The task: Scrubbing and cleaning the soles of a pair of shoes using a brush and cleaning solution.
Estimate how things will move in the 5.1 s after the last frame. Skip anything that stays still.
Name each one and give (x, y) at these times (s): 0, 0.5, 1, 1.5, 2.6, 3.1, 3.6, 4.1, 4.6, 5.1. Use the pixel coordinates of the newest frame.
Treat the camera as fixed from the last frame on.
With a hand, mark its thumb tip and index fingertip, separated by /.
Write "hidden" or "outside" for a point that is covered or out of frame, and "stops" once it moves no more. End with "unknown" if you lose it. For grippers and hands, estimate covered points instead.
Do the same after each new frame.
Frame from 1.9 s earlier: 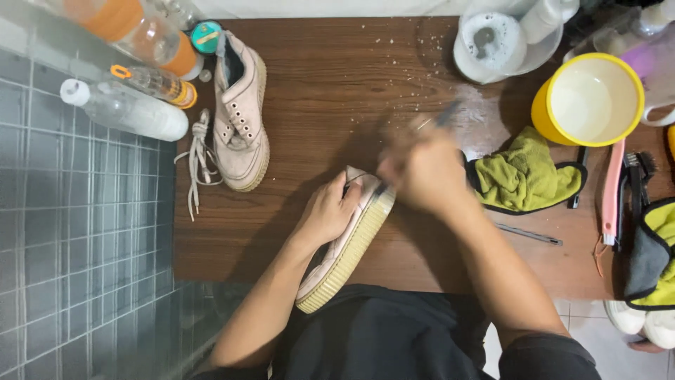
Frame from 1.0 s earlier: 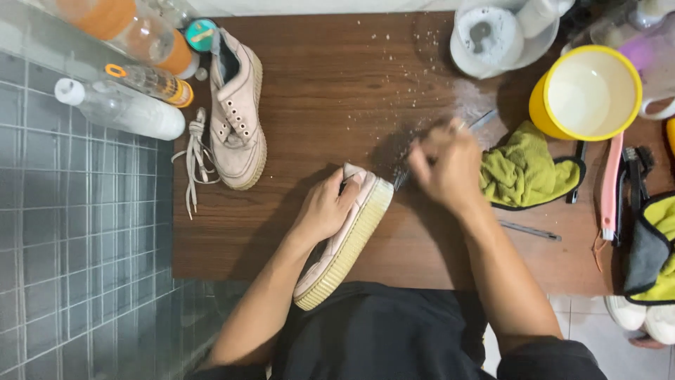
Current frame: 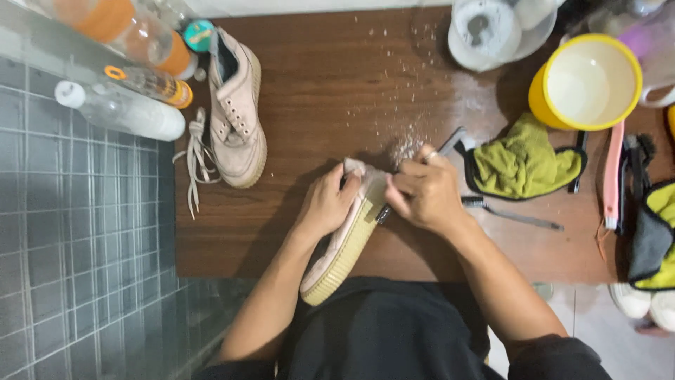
pale pink sneaker: (345, 232) (343, 225) (345, 224) (343, 223) (315, 212) (341, 181) (356, 199) (364, 206) (359, 199) (336, 197)
slim black scrubbing brush: (422, 174) (442, 270) (462, 243) (460, 261) (521, 200) (567, 225) (429, 253) (480, 195) (468, 217) (493, 221)
green microfiber cloth: (524, 161) (524, 161) (524, 161) (524, 161) (525, 157) (549, 147) (418, 202) (440, 198) (431, 202) (461, 172)
left hand: (360, 171)/(356, 181) (345, 162)/(357, 162) (341, 165)/(357, 165) (340, 163)/(354, 164) (297, 151)/(322, 143) (315, 161)/(328, 141) (382, 240)/(367, 204) (385, 248)/(376, 216) (362, 219)/(358, 195) (307, 161)/(322, 169)
right hand: (395, 170)/(415, 190) (437, 267)/(424, 256) (444, 236)/(423, 218) (444, 247)/(414, 221) (511, 172)/(543, 153) (591, 185)/(590, 173) (431, 194)/(442, 180) (445, 162)/(437, 148) (419, 185)/(419, 167) (460, 166)/(470, 152)

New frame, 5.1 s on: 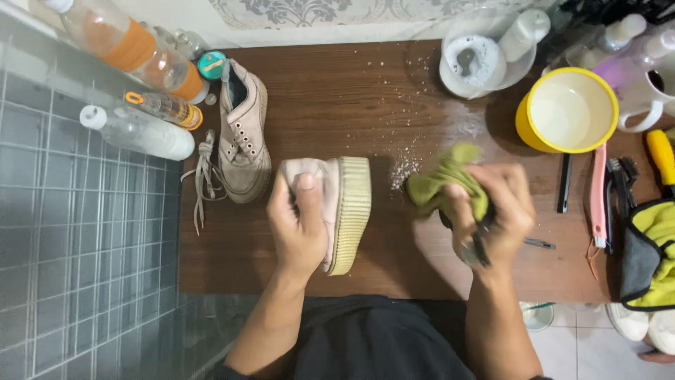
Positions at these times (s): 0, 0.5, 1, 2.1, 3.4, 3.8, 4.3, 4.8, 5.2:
pale pink sneaker: (335, 209) (336, 199) (322, 175) (336, 146) (326, 129) (333, 129) (329, 128) (334, 130) (328, 127)
slim black scrubbing brush: (482, 232) (440, 255) (547, 236) (553, 200) (450, 133) (430, 154) (412, 158) (446, 136) (411, 156)
green microfiber cloth: (448, 186) (425, 180) (530, 188) (547, 180) stops
left hand: (310, 175)/(323, 183) (317, 165)/(320, 181) (321, 193)/(318, 167) (382, 205)/(355, 201) (367, 174)/(358, 173) (366, 174)/(360, 180) (356, 174)/(352, 187) stops
right hand: (450, 181)/(460, 169) (415, 198)/(426, 186) (521, 194)/(552, 177) (533, 198)/(525, 173) (441, 146)/(434, 140) (405, 163)/(412, 162) (395, 164)/(400, 167) (411, 151)/(419, 151) (394, 158)/(399, 161)

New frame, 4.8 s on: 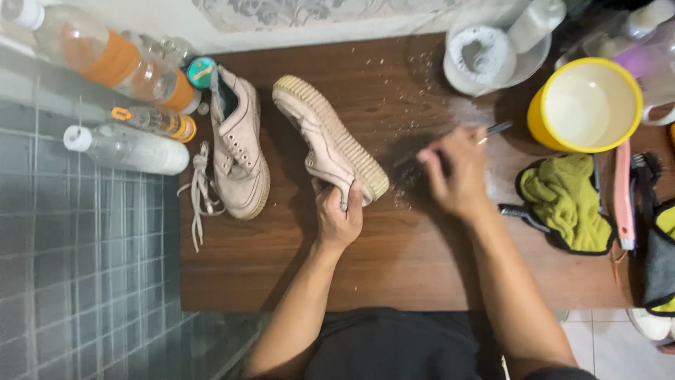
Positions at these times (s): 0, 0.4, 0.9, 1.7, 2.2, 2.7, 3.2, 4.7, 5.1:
slim black scrubbing brush: (451, 145) (414, 166) (451, 142) (435, 147) (420, 176) (460, 150) (421, 173) (444, 158) (419, 173)
left hand: (358, 184)/(356, 198) (356, 184)/(356, 199) (357, 184)/(355, 199) (351, 186)/(351, 201) (352, 183)/(354, 198) (351, 184)/(355, 197) (350, 183)/(352, 200) (348, 174)/(349, 194) (348, 174)/(349, 195)
right hand: (414, 162)/(422, 161) (396, 170)/(402, 172) (413, 154)/(420, 155) (403, 163)/(408, 167) (402, 175)/(406, 179) (421, 160)/(425, 161) (399, 173)/(406, 175) (414, 163)/(422, 161) (396, 182)/(403, 180)

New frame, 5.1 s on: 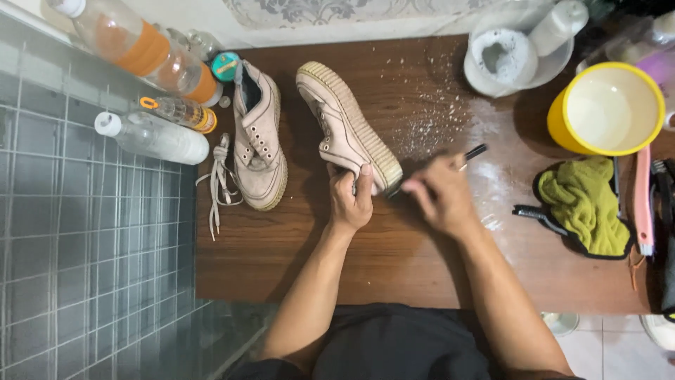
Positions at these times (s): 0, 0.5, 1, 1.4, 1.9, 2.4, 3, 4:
pale pink sneaker: (347, 130) (345, 130) (345, 129) (346, 132) (345, 134) (360, 140) stops
slim black scrubbing brush: (436, 172) (470, 148) (446, 136) (576, 52) (560, 24) (440, 156) (460, 159) (435, 175)
left hand: (367, 170)/(366, 191) (365, 168)/(365, 191) (364, 169)/(363, 194) (363, 173)/(364, 172) (359, 170)/(360, 155) (365, 175)/(369, 165) (367, 180)/(371, 165) (367, 177)/(373, 171)
right hand: (412, 181)/(418, 179) (433, 155)/(441, 157) (413, 151)/(421, 153) (541, 61)/(532, 47) (544, 46)/(537, 34) (410, 157)/(421, 168) (424, 160)/(437, 180) (414, 159)/(424, 182)

